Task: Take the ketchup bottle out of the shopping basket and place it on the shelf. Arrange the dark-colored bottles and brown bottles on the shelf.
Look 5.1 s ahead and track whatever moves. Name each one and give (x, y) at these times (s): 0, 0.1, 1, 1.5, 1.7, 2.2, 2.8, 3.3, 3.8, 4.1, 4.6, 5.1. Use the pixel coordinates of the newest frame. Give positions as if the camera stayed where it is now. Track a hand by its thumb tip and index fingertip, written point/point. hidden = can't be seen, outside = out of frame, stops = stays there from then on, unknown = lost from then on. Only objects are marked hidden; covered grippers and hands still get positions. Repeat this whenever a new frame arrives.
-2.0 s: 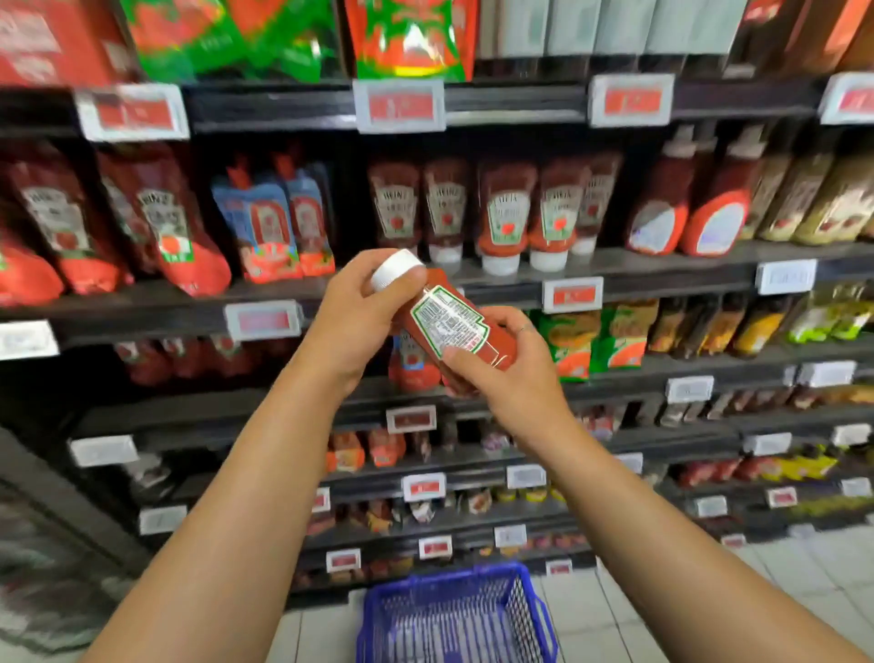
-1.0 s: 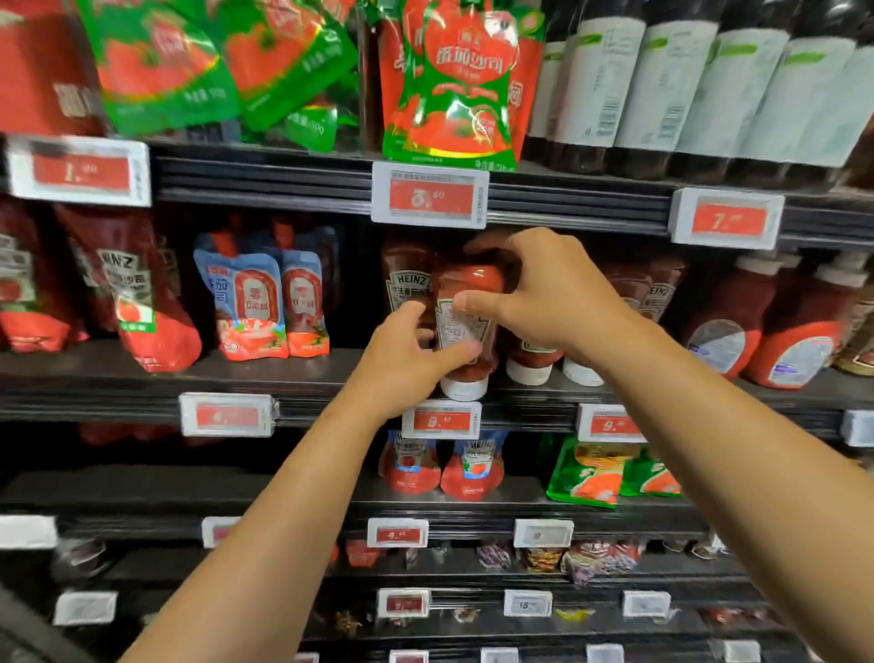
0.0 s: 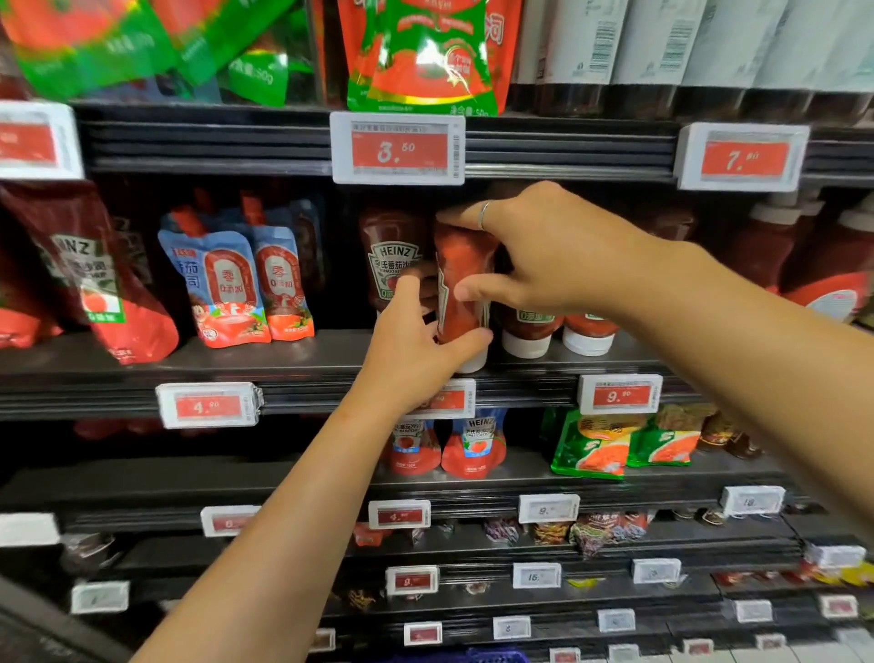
Heinz ketchup bottle: (393, 262) (393, 262) (393, 262) (393, 262) (393, 262) (387, 264) (373, 281) (386, 291) (393, 291) (414, 287) stops
Heinz ketchup bottle: (666, 226) (666, 226) (666, 226) (666, 226) (666, 226) (661, 262) (676, 275) (684, 286) stops
left hand: (491, 334)/(455, 290) (501, 330)/(459, 292) (480, 326)/(456, 287) (479, 324)/(440, 284) (471, 312)/(433, 286) (413, 296)/(387, 271) (406, 306)/(365, 287) (419, 320)/(387, 300) (409, 317)/(341, 297) (478, 159)/(421, 164) outside outside
right hand: (453, 286)/(438, 199) (447, 286)/(445, 195) (476, 291)/(481, 203) (595, 324)/(622, 297) (608, 318)/(629, 293) (636, 293)/(707, 241) (626, 306)/(675, 295) (630, 317)/(680, 289) (664, 348)/(719, 279) (712, 346)/(718, 313) outside outside

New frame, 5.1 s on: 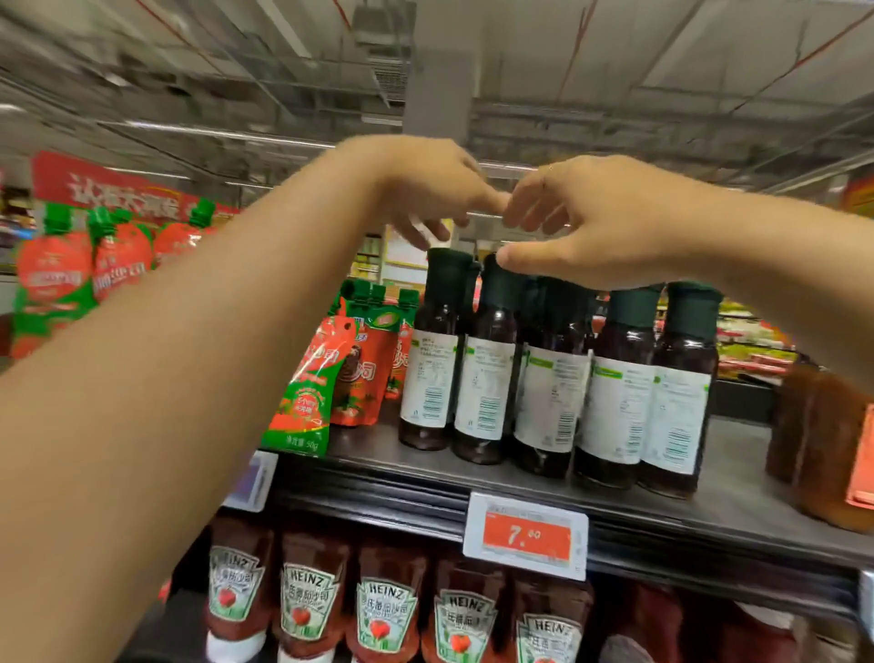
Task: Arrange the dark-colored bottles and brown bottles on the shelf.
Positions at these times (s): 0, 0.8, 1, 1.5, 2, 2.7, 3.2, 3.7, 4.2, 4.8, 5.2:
left hand: (515, 208)/(492, 216) (440, 284)/(467, 261) (435, 282)/(466, 264) (471, 261)/(442, 268) (434, 254)/(460, 260) (442, 262)/(472, 262) (441, 271)/(475, 258) (454, 289)/(480, 246) (552, 270)/(607, 261) (569, 276)/(601, 277) (560, 278)/(609, 268)
right hand: (496, 251)/(500, 219) (466, 271)/(483, 257) (478, 275)/(483, 262) (471, 269)/(504, 259) (496, 271)/(475, 254) (485, 271)/(484, 251) (472, 275)/(507, 261) (492, 272)/(509, 253) (642, 281)/(606, 263) (638, 278)/(610, 265) (641, 290)/(606, 270)

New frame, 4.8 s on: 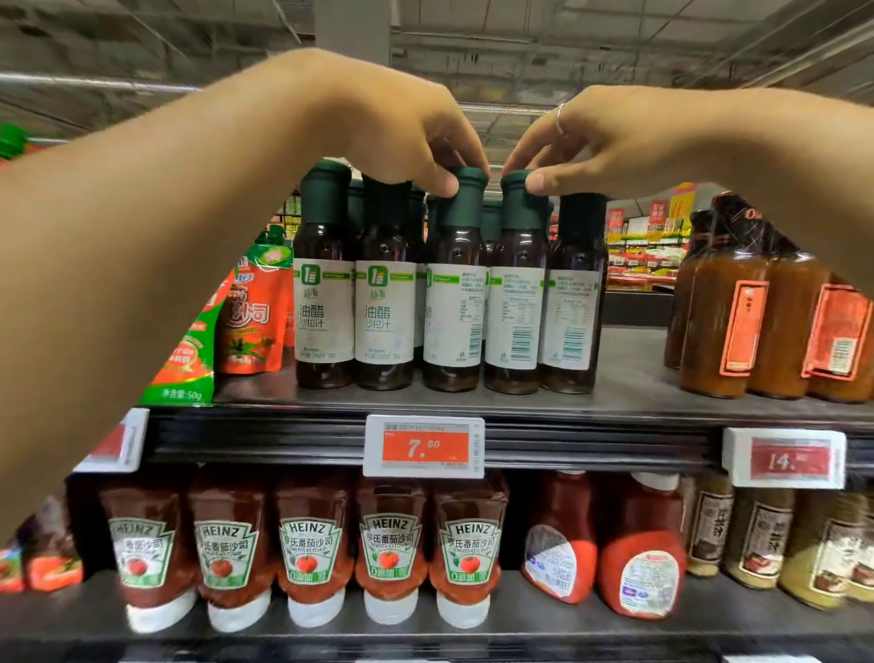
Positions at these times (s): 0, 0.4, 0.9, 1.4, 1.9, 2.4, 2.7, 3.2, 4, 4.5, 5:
dark bottle with green cap: (516, 290) (513, 288) (503, 288) (504, 289) (507, 290) (506, 290) (506, 289) (518, 293) (506, 290) (512, 290) (602, 347)
left hand: (456, 183)/(491, 183) (447, 187)/(497, 172) (468, 179)/(473, 182) (551, 179)/(529, 156) (542, 197)/(537, 178) (558, 194)/(512, 181) (535, 195)/(533, 173) (572, 181)/(529, 177) (528, 193)/(532, 180) (524, 182)/(534, 170) (516, 169)/(513, 131)
right hand: (523, 178)/(497, 168) (526, 190)/(492, 173) (510, 182)/(488, 175) (545, 169)/(540, 168) (559, 188)/(561, 183) (544, 193)/(588, 190) (561, 195)/(570, 197) (559, 193)/(568, 176) (555, 192)/(544, 186) (549, 200)/(544, 189) (591, 225)/(591, 163)

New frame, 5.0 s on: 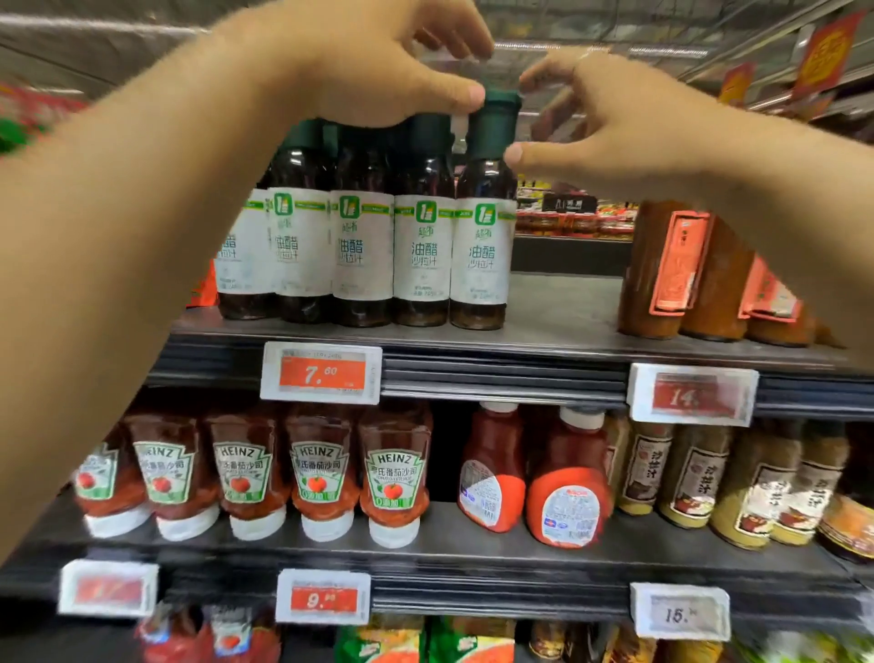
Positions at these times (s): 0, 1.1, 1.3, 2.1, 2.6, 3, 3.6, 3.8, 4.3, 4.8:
brown bottle with orange label: (724, 262) (724, 262) (724, 262) (719, 240) (706, 240) (706, 240) (720, 238) (715, 237) stops
left hand: (417, 82)/(423, 41) (784, 95)/(719, 63) (787, 98)/(713, 74) (707, 130)/(716, 123) (752, 125)/(702, 120) (710, 135)/(707, 126) (730, 139)/(701, 118) (696, 141)/(705, 125) (666, 143)/(706, 128) outside/(827, 56)
right hand: (504, 148)/(516, 79) (858, 125)/(837, 74) (777, 132)/(734, 88) (752, 140)/(710, 124) (748, 143)/(702, 116) (747, 140)/(707, 123) (765, 149)/(721, 105) (754, 142)/(720, 119) (739, 133)/(734, 118) (868, 77)/(873, 72)

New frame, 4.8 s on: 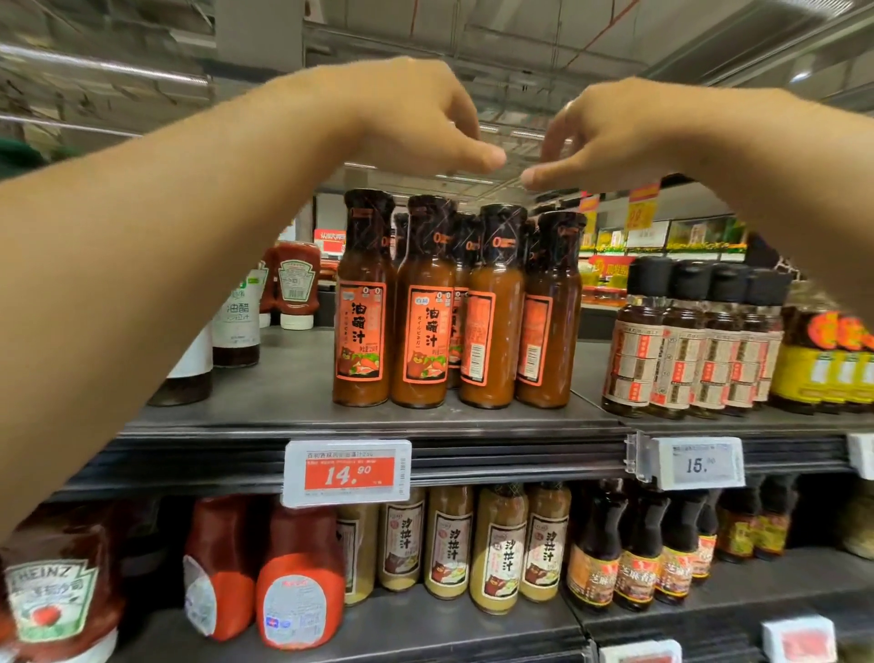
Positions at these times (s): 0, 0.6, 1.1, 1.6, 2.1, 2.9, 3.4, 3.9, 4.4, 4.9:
brown bottle with orange label: (423, 305) (423, 305) (423, 305) (423, 305) (423, 305) (423, 305) (425, 308) (445, 311) (440, 306) (443, 303)
left hand: (516, 152)/(485, 154) (530, 225)/(491, 223) (509, 219)/(517, 211) (500, 217)/(504, 212) (512, 227)/(519, 210) (525, 202)/(525, 167) (463, 203)/(450, 209) (490, 193)/(463, 207) (472, 209)/(456, 212) (412, 254)/(344, 211)
right hand: (512, 175)/(539, 170) (524, 211)/(540, 224) (529, 208)/(524, 208) (569, 237)/(532, 215) (530, 229)/(530, 215) (526, 228)/(514, 207) (490, 219)/(476, 203) (504, 215)/(493, 204) (502, 218)/(489, 206) (556, 257)/(586, 209)

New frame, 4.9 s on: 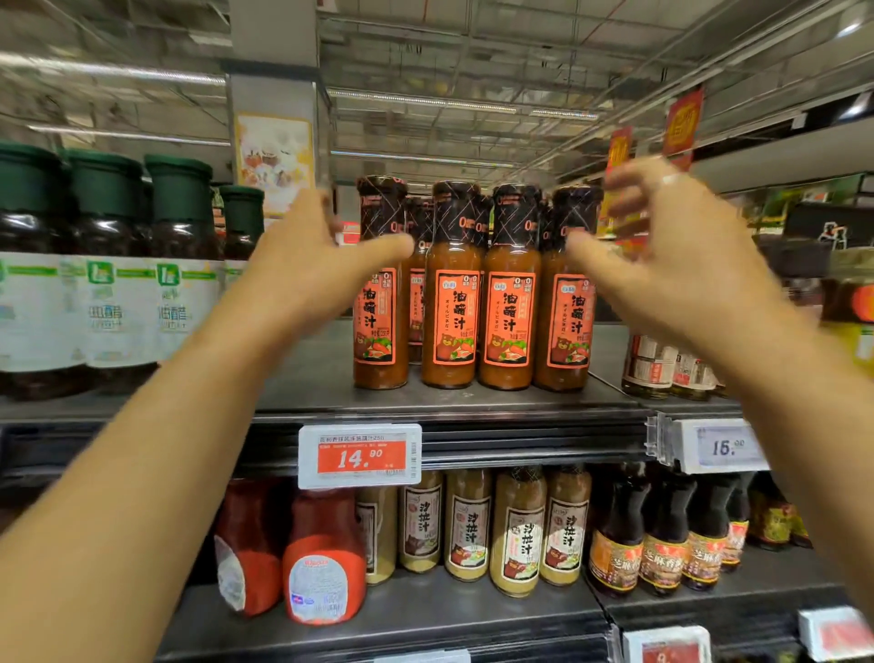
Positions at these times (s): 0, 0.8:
left hand: (418, 236)/(351, 198) (423, 333)/(407, 306)
right hand: (567, 234)/(600, 181) (541, 353)/(577, 315)

